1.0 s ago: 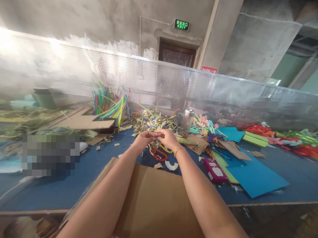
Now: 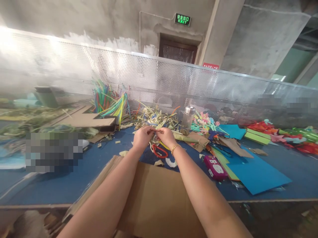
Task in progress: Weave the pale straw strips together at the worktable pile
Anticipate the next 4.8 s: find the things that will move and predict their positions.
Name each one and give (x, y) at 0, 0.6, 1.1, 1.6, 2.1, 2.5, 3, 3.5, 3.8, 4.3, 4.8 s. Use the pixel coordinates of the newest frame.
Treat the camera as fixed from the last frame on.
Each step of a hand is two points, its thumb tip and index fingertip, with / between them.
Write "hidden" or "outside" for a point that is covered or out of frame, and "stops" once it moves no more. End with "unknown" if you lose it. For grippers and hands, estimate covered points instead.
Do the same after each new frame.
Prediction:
right hand: (155, 133)/(154, 133) (155, 132)/(155, 132) (162, 129)/(160, 128) (161, 130)/(159, 128) (159, 131)/(158, 130) (159, 131)/(157, 130) (165, 128)/(165, 131) unknown

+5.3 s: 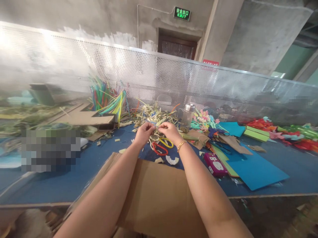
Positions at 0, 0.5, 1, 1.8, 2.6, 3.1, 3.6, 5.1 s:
pale straw strip bundle: (157, 128) (157, 127) (158, 131) (162, 127) (161, 131) (161, 130) (162, 133) (158, 131)
left hand: (157, 127)/(153, 129) (158, 126)/(154, 129) (163, 134)/(161, 136) (162, 132)/(160, 133) (162, 133)/(156, 133) (160, 132)/(155, 133) (165, 136)/(162, 137) (161, 129)/(156, 126)
right hand: (160, 129)/(160, 129) (158, 129)/(160, 127) (155, 127)/(157, 129) (163, 123)/(164, 122) (164, 130)/(164, 131) (165, 131)/(165, 132) (164, 131)/(165, 133) (160, 131)/(160, 132)

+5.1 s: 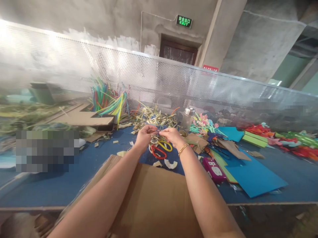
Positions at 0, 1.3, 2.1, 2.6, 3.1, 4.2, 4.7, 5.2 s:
pale straw strip bundle: (158, 134) (158, 130) (156, 134) (155, 132) (157, 131) (153, 129) (135, 117) (151, 118)
left hand: (160, 132)/(156, 129) (159, 131)/(154, 129) (155, 132)/(152, 131) (157, 128)/(153, 131) (155, 126)/(155, 133) (149, 139)/(144, 142) (141, 123)/(141, 126) (152, 127)/(152, 130)
right hand: (159, 134)/(160, 135) (160, 129)/(163, 133) (159, 130)/(162, 132) (156, 134)/(159, 134) (159, 126)/(161, 127) (181, 122)/(181, 121) (174, 125)/(175, 124) (152, 107)/(146, 111)

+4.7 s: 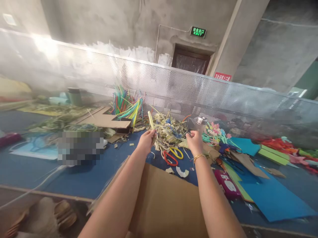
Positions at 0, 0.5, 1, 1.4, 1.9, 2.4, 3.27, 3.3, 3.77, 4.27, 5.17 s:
pale straw strip bundle: (152, 124) (166, 126) (146, 129) (144, 130) (144, 115) (156, 122) (161, 125) (159, 125) (159, 127) (157, 128) (172, 130)
large brown cardboard sheet: (165, 204) (165, 204) (165, 204) (165, 210) (165, 190) (165, 198) stops
left hand: (157, 130)/(156, 132) (167, 134)/(166, 137) (156, 131)/(156, 132) (155, 131)/(151, 136) (158, 125)/(154, 129) (164, 132)/(163, 132) (163, 135)/(160, 136) (163, 135)/(160, 136) (164, 135)/(161, 137) (166, 139)/(163, 142) (170, 143)/(165, 145)
right hand: (186, 133)/(187, 133) (167, 115)/(162, 119) (160, 119)/(167, 124) (175, 180)/(179, 182) (168, 164)/(172, 168) (170, 143)/(170, 143) (164, 138)/(165, 140) (164, 137)/(166, 140) (165, 135)/(166, 140) unknown

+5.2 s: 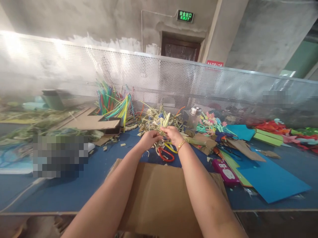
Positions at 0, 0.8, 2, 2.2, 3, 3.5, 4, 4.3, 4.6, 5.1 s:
pale straw strip bundle: (164, 124) (151, 122) (142, 119) (143, 119) (141, 111) (142, 113) (143, 113) (142, 112) (139, 114) (141, 115)
scissors with red and yellow handles: (165, 150) (165, 150) (163, 151) (166, 147) (161, 144) (154, 139) (153, 139) (154, 140) (162, 128) (166, 133)
left hand: (163, 138)/(158, 141) (156, 131)/(153, 135) (149, 128)/(147, 130) (147, 127)/(146, 129) (145, 125)/(143, 122) (144, 125)/(142, 124) (145, 125)/(143, 124) (144, 124)/(142, 123) (143, 124)/(142, 123) (146, 126)/(144, 126)
right hand: (158, 127)/(161, 132) (158, 130)/(159, 134) (165, 153)/(167, 145) (168, 149)/(165, 138) (161, 133)/(155, 145) (155, 127)/(149, 140) (151, 128)/(149, 140) (150, 130)/(149, 139) (159, 130)/(164, 127) (168, 134)/(169, 132)

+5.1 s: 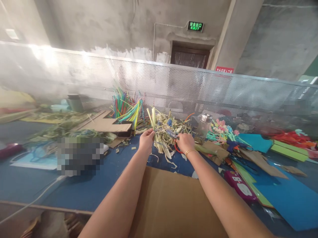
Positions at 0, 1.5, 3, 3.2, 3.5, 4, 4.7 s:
pale straw strip bundle: (153, 120) (163, 130) (163, 126) (162, 124) (162, 126) (157, 125) (159, 123)
scissors with red and yellow handles: (175, 139) (184, 142) stops
left hand: (157, 131)/(155, 130) (161, 132)/(157, 134) (164, 132)/(161, 136) (164, 133)/(161, 136) (164, 135)/(161, 139) (158, 131)/(154, 135) (160, 132)/(161, 134)
right hand: (177, 140)/(178, 138) (172, 130)/(173, 132) (164, 137)/(164, 137) (164, 137)/(164, 137) (164, 139)/(164, 139) stops

